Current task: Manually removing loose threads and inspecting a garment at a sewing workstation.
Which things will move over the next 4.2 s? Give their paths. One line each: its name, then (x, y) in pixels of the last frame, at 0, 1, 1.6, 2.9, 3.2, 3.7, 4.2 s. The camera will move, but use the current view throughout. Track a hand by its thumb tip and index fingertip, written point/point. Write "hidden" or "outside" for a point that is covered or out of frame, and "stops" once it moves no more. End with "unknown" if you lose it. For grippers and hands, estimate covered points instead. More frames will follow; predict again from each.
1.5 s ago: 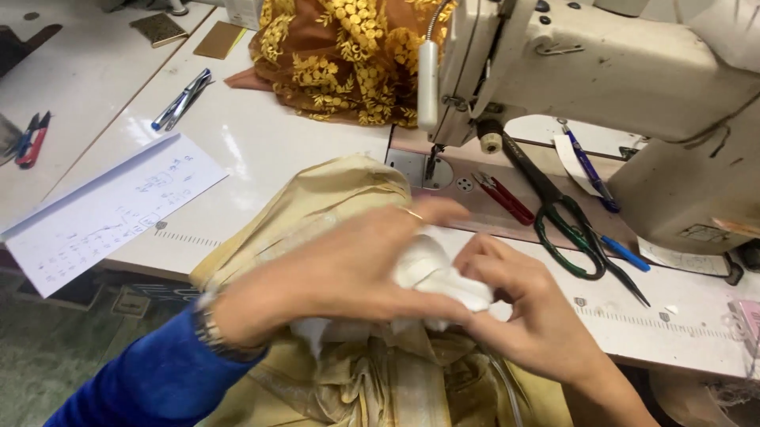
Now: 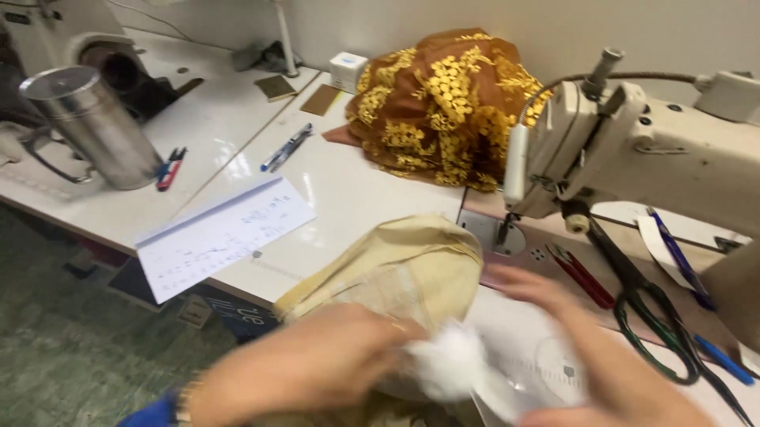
white zipper bundle: (451, 359) (351, 144) (332, 165) stops
yellow patterned fabric cover with zipper: (386, 297) (386, 297) (386, 297) (450, 386) (443, 406) outside outside
folded white paper with handwriting: (226, 237) (226, 237) (249, 257) hidden hidden hidden (275, 300)
left hand: (408, 368)/(422, 361) (329, 164)/(312, 132) (258, 215)/(239, 191) (383, 267)/(385, 217) (393, 259)/(396, 239) (383, 283)/(379, 269) outside
right hand: (513, 417)/(494, 300) (501, 320)/(490, 321) (494, 323)/(487, 335) (618, 386)/(597, 404) outside outside outside

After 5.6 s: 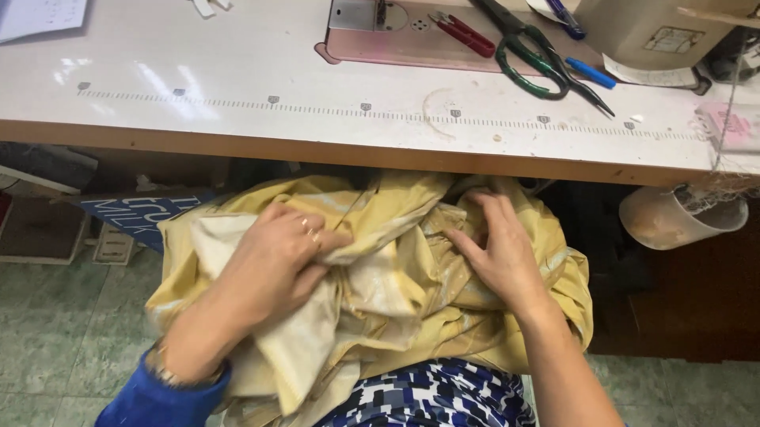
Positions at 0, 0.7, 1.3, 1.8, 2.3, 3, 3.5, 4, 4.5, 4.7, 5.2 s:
yellow patterned fabric cover with zipper: (368, 291) (355, 289) (400, 291) (454, 275) (476, 261) (378, 293) (387, 301) (419, 306) (459, 300) (483, 267) (473, 280)
left hand: (332, 260)/(352, 244) (320, 396)/(319, 388) (371, 238)/(349, 193) (447, 227)/(446, 229) (417, 243)/(429, 238) (422, 390)/(377, 381) (161, 272)/(197, 271) (457, 249)/(410, 234) (483, 245)/(503, 225) (449, 211)/(445, 208) (378, 276)/(354, 303)
right hand: (445, 231)/(467, 197) (424, 237)/(446, 184) unknown

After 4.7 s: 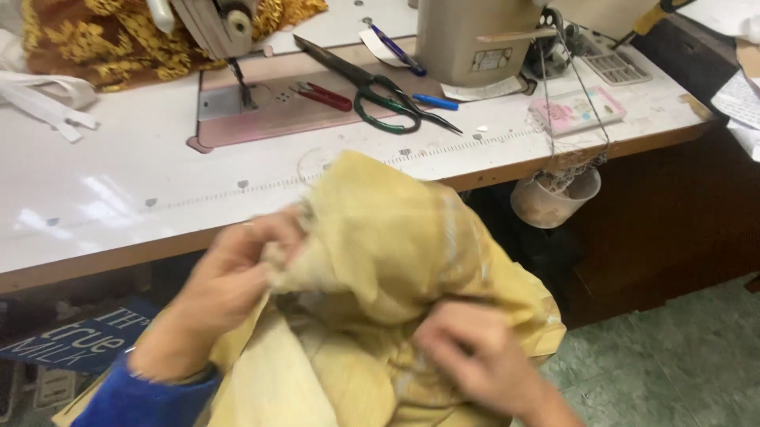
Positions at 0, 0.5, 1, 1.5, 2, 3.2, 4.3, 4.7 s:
yellow patterned fabric cover with zipper: (368, 302) (348, 322) (300, 359) (294, 354) (325, 333) (310, 347) (472, 324) (328, 295)
left hand: (304, 269)/(299, 267) (248, 349)/(233, 382) (256, 353)/(256, 393) (259, 349)/(259, 378) (173, 332)/(163, 347) (346, 299)/(332, 202) (369, 239)/(382, 237) (131, 302)/(141, 293)
right hand: (414, 343)/(416, 347) (460, 215)/(452, 210) (363, 315)/(353, 287) (370, 291)/(366, 271) (423, 268)/(427, 255) (379, 319)/(379, 271) outside (513, 219)/(516, 204)

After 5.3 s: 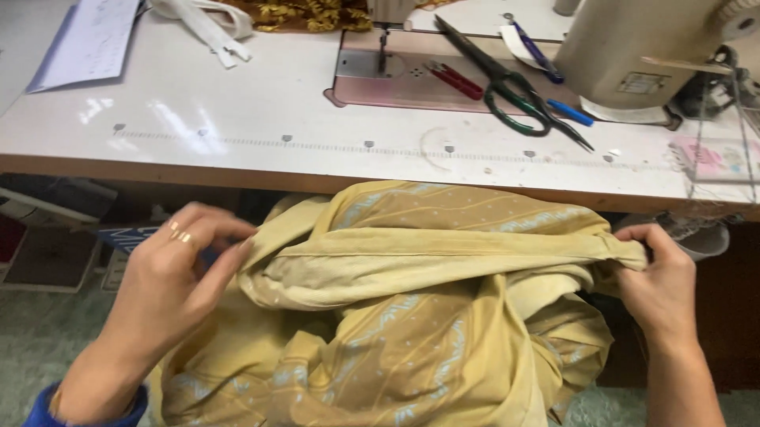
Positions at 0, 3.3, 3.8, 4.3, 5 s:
yellow patterned fabric cover with zipper: (398, 302) (434, 295) (391, 252) (382, 254) (404, 261)
left hand: (247, 247)/(252, 238) (259, 304)/(280, 226) unknown
right hand: (613, 267)/(614, 242) (646, 256)/(648, 246) (565, 238)/(577, 195) (582, 222)/(589, 213) (572, 199)/(585, 194)

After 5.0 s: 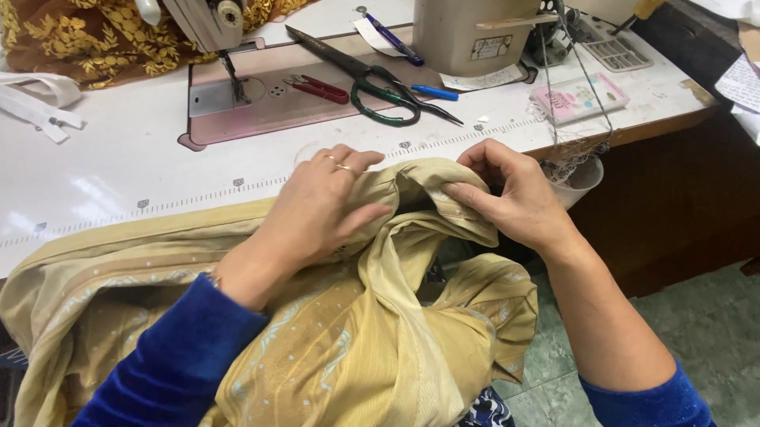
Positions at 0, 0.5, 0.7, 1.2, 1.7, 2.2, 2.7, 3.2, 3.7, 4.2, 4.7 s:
yellow patterned fabric cover with zipper: (303, 302) (306, 307) (302, 306) (301, 307) (289, 313) (290, 315) (292, 314) (288, 316) (290, 310) stops
left hand: (390, 207)/(377, 160) (350, 154)/(358, 144) (345, 151)/(357, 148) (350, 145)/(360, 144) stops
right hand: (447, 187)/(459, 177) (425, 209)/(426, 189) (391, 412)/(356, 313) (412, 379)/(396, 373) (420, 244)/(423, 215) (419, 221)/(415, 215) (411, 226)/(416, 220) (395, 241)/(421, 215) (443, 217)/(444, 197) (398, 217)/(408, 191) (409, 224)/(421, 197)

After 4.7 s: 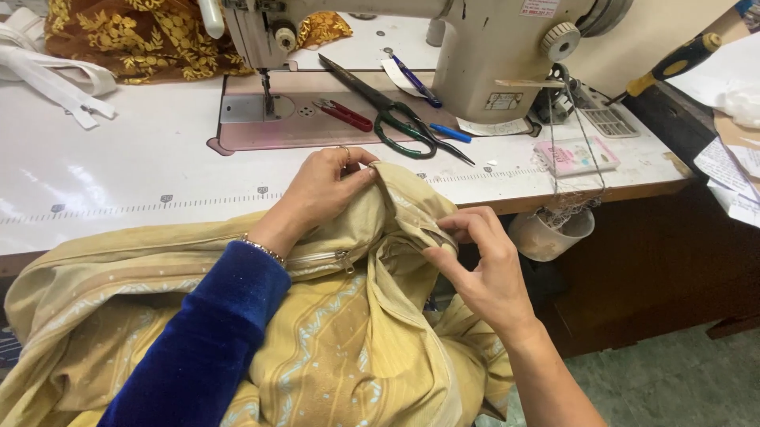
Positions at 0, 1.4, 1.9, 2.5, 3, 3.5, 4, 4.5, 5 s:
yellow patterned fabric cover with zipper: (297, 318) (310, 320) (304, 316) (321, 326) (322, 320) (312, 312) (299, 312) stops
left hand: (373, 171)/(381, 167) (375, 176)/(372, 157) (429, 214)/(422, 230) (426, 164)/(433, 177) (387, 168)/(393, 180) (416, 227)/(405, 251) (410, 234)/(387, 258) (412, 245)/(407, 261) (416, 259)/(415, 268)
right hand: (428, 248)/(441, 225) (448, 239)/(445, 237) (440, 235)/(432, 240) (407, 228)/(431, 219) (463, 237)/(436, 226) (448, 235)/(447, 221) (443, 246)/(438, 228) (453, 238)/(444, 243) (427, 260)/(433, 250)

